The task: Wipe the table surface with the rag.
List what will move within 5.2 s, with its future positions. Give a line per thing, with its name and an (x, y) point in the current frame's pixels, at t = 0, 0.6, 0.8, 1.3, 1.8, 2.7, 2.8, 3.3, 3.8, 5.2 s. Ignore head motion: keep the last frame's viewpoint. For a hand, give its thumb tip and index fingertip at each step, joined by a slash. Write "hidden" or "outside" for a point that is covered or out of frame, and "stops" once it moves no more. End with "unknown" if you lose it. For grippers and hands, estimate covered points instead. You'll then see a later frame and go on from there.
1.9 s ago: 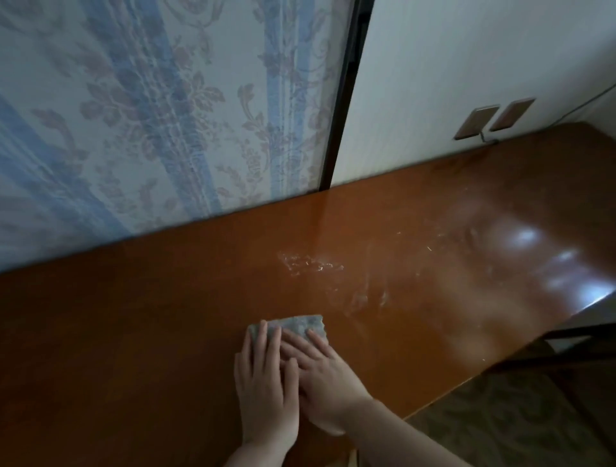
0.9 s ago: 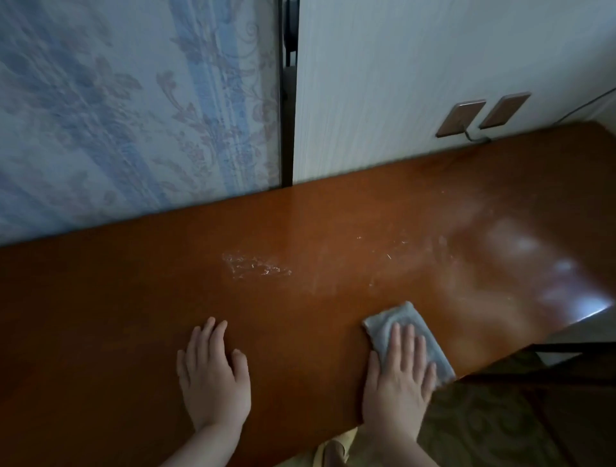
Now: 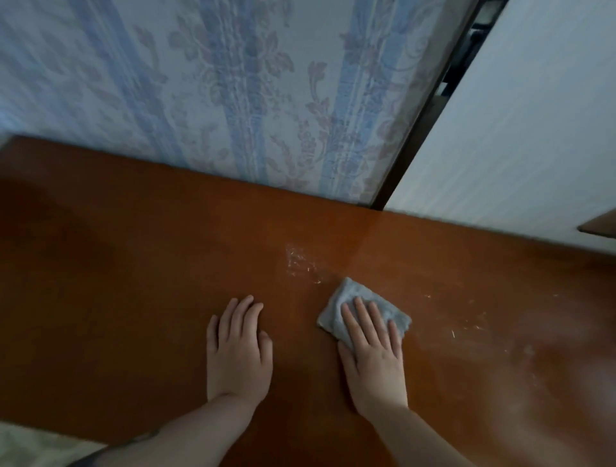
gray cleaning rag: (363, 314) (287, 297) (333, 237) (341, 216) (303, 245) (261, 363) (283, 332) (252, 334) (151, 312) outside
left hand: (259, 328)/(259, 305) (250, 317)/(252, 299) (233, 272)/(226, 253) (230, 267)/(217, 247) (230, 268)/(217, 249) (211, 341)/(209, 310) (207, 347)/(202, 314) (117, 378)/(105, 337) (38, 375)/(40, 344) outside
right hand: (341, 341)/(344, 303) (281, 337)/(265, 304) (315, 255)/(319, 226) (321, 226)/(331, 200) (282, 270)/(286, 241) (234, 407)/(233, 362) (264, 371)/(264, 332) (228, 368)/(237, 328) (127, 324)/(152, 286) outside

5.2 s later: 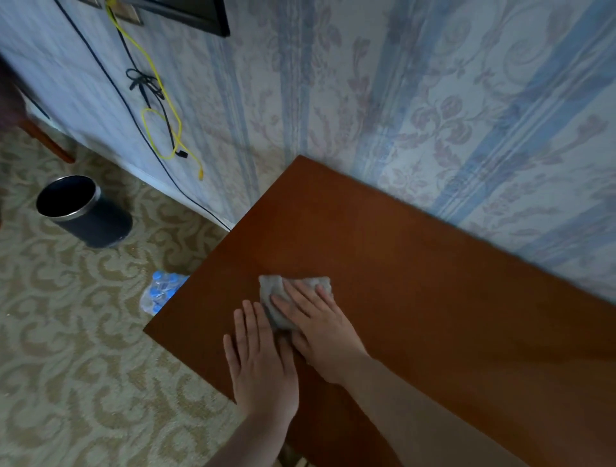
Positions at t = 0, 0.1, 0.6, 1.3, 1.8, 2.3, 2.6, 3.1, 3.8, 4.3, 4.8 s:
gray cleaning rag: (292, 300) (352, 303) (311, 229) (325, 231) (336, 241) (415, 290) (435, 324) (338, 197) (281, 199) (300, 211) (271, 207)
left hand: (280, 335)/(255, 306) (288, 326)/(266, 295) (302, 348)/(294, 310) (253, 301)/(252, 267) (254, 303)/(252, 269) (313, 296)/(317, 260) (341, 289)/(342, 257) (333, 291)/(325, 253) (252, 272)/(241, 246) (260, 280)/(250, 252) (262, 285)/(250, 257)
right hand: (291, 327)/(277, 291) (348, 333)/(346, 292) (294, 239)/(309, 209) (312, 251)/(315, 228) (322, 263)/(328, 235) (410, 309)/(429, 301) (406, 321)/(446, 302) (342, 201)/(345, 193) (266, 195)/(272, 184) (278, 211)/(291, 193) (253, 209)/(254, 191)

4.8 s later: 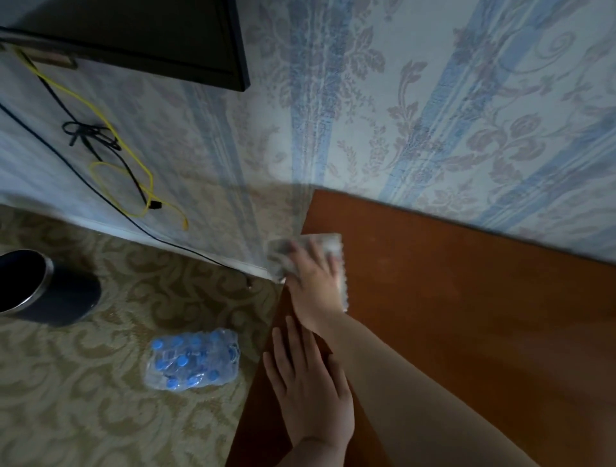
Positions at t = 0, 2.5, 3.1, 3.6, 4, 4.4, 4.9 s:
gray cleaning rag: (310, 264) (388, 335) (425, 398) (390, 411) outside (427, 437) outside
left hand: (333, 364)/(304, 330) (327, 441)/(314, 386) (293, 397)/(292, 364) (301, 366)/(304, 331) (316, 361)/(319, 330) (330, 373)/(334, 342) (323, 364)/(327, 333)
right hand: (291, 273)/(282, 249) (414, 367)/(414, 318) (415, 426)/(428, 378) (393, 446)/(394, 393) outside (520, 453)/(533, 416) outside/(288, 452)

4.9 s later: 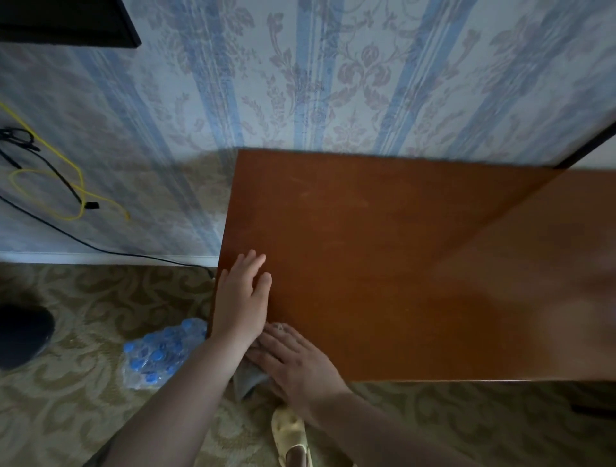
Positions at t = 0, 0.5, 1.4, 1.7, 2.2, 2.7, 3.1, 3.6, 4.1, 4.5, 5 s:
gray cleaning rag: (258, 364) (305, 335) (376, 209) (317, 189) (195, 224) (187, 248) (209, 244) (244, 207) (249, 190) (250, 180) (272, 192)
left hand: (264, 269)/(264, 250) (283, 283)/(274, 257) (290, 289)/(269, 266) (292, 291)/(271, 267) (304, 308)/(276, 283) (307, 311)/(278, 285) (273, 312)/(238, 271) (259, 250)/(238, 231) (269, 225)/(252, 209) (267, 220)/(249, 205) (267, 216)/(246, 200)
right hand: (266, 376)/(249, 342) (308, 354)/(293, 326) (370, 218)/(385, 195) (320, 193)/(318, 167) (195, 223)/(179, 200) (194, 245)/(177, 223) (214, 247)/(201, 230) (246, 216)/(230, 195) (251, 191)/(233, 178) (252, 184)/(237, 167) (275, 202)/(254, 182)

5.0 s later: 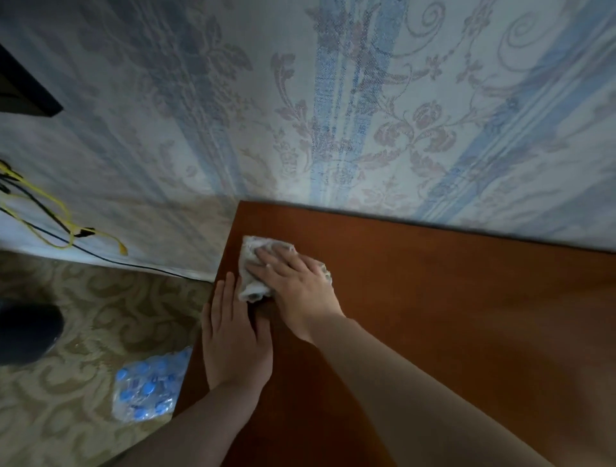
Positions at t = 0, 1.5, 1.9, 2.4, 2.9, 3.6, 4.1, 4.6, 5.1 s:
gray cleaning rag: (271, 268) outside outside outside outside outside outside outside outside
left hand: (258, 308)/(237, 278) outside/(555, 459) outside/(576, 445) outside/(561, 443) outside/(562, 450) outside outside outside outside
right hand: (272, 285)/(248, 257) outside outside outside outside outside outside outside outside

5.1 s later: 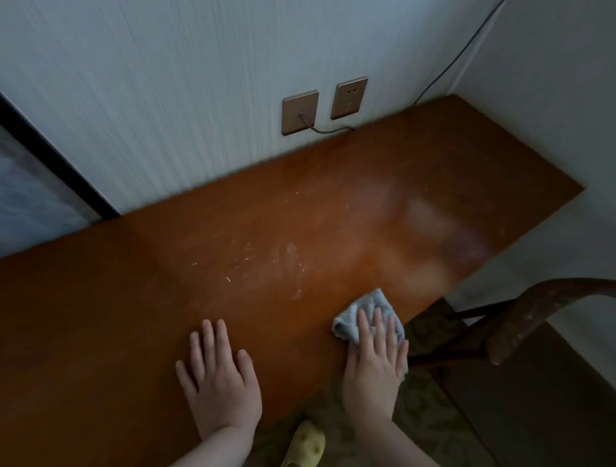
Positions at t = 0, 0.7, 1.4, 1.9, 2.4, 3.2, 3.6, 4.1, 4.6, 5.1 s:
gray cleaning rag: (371, 323) (355, 305) (311, 322) (310, 314) (261, 327) (218, 351) (190, 328) (150, 304) (170, 256) (155, 276)
left hand: (239, 344)/(213, 317) (239, 346)/(215, 318) (235, 348)/(213, 323) (236, 344)/(213, 321) (232, 353)/(217, 326) (180, 347)/(164, 332) (170, 346)/(139, 334) (118, 321)/(86, 331) (138, 317)/(97, 320) (139, 315)/(89, 318)
right hand: (353, 343)/(361, 311) (346, 324)/(345, 291) (302, 348)/(295, 310) (298, 331)/(288, 295) (249, 356)/(233, 325) (230, 387)/(188, 366) (202, 353)/(155, 349) (166, 318)/(119, 313) (184, 260)/(143, 263) (172, 276)/(133, 285)

